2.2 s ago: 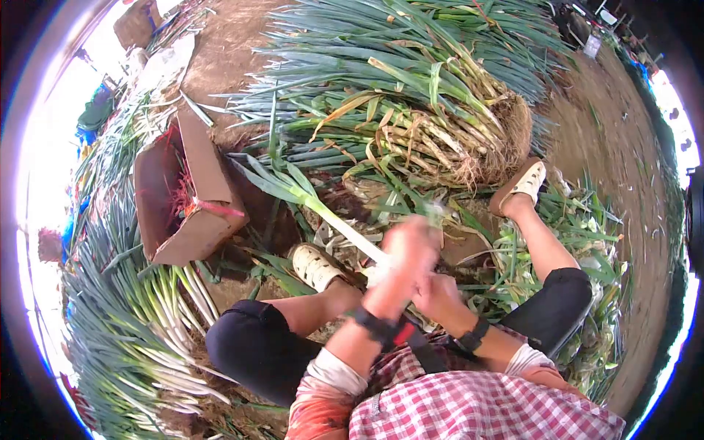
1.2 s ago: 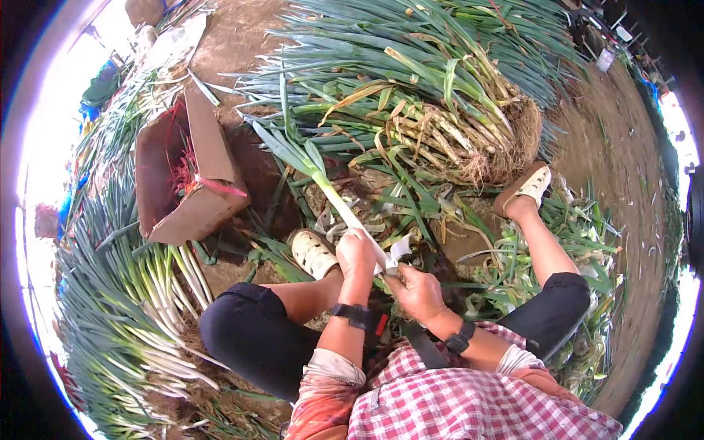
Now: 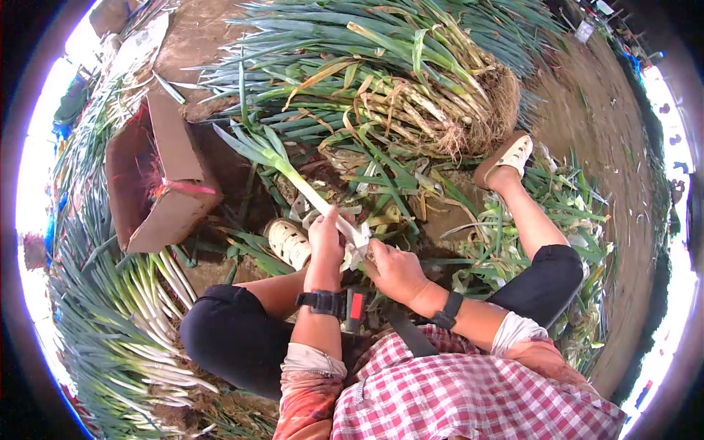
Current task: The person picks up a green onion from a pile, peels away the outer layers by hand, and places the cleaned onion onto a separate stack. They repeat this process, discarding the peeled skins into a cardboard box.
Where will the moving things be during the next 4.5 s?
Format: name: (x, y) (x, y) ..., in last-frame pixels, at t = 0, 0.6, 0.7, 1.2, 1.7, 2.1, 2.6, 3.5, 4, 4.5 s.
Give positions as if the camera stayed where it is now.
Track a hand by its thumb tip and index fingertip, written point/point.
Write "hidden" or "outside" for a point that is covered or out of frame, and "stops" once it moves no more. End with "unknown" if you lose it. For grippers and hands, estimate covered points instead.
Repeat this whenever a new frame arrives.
green onion: (311, 196) (308, 188) (312, 189) (291, 165) (103, 200) hidden hidden hidden hidden hidden
green onion: hidden hidden hidden hidden hidden hidden hidden (388, 132) (352, 151) (374, 140)
left hand: (333, 206)/(337, 213) (318, 197)/(329, 198) (317, 192)/(329, 192) (288, 156)/(299, 158) (102, 203)/(116, 185) (100, 304)/(103, 297) (318, 210)/(321, 195) (339, 182)/(344, 184) (334, 119)/(326, 114) (403, 263)/(402, 270)
right hand: (365, 263)/(373, 247) (358, 238)/(344, 221) (377, 254)/(364, 242) (450, 277)/(453, 289) (427, 276)/(434, 275) (424, 265)/(431, 259) (417, 143)/(426, 126) (425, 245)/(427, 247) (429, 309)/(432, 279) (436, 213)/(428, 208)

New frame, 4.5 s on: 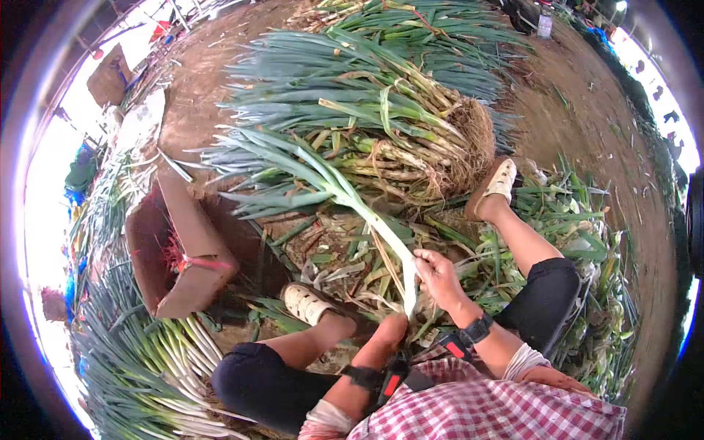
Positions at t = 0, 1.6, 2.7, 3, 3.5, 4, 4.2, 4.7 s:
green onion: (357, 206) (338, 254) (331, 254) (335, 255) (326, 228) (93, 302) (141, 337) hidden
left hand: (403, 308)/(405, 315) (324, 252)/(324, 247) (333, 257)/(346, 258) (325, 251)/(337, 249) (280, 191)/(290, 192) (90, 296)/(90, 289) (123, 339)/(116, 339) (203, 285)/(218, 265)
right hand: (417, 261)/(411, 258) (409, 312)/(407, 296) (387, 301)/(391, 290) (372, 291)/(368, 287) (434, 332)/(431, 328) (436, 311)/(442, 323) (428, 310)/(435, 318) (397, 248)/(403, 235)

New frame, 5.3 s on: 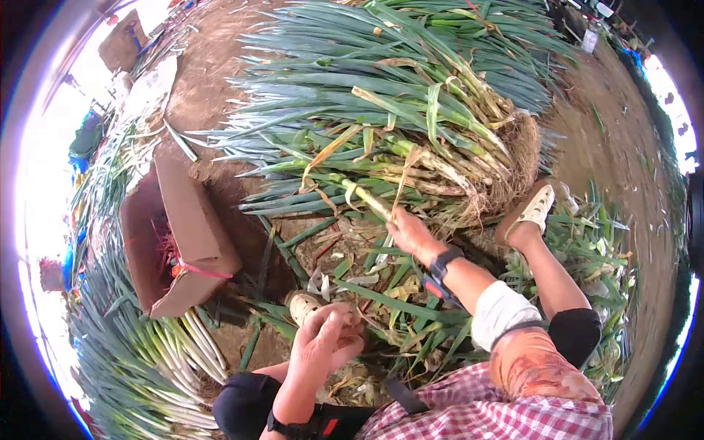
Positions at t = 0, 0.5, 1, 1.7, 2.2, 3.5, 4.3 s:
green onion: (357, 191) (338, 312) (346, 298) (344, 322) (352, 275) (332, 292) (363, 264)
left hand: (335, 314)/(345, 309) (326, 294)/(332, 286) (398, 339)/(407, 336) (331, 311)/(335, 311) (409, 348)/(417, 341) (348, 317)/(352, 316) (420, 355)/(426, 348)
right hand: (389, 228)/(397, 219) (411, 380)/(416, 362) (416, 336)/(411, 338) (414, 367)/(408, 375) (420, 337)/(410, 351) (418, 347)/(415, 350) (439, 324)/(428, 330)

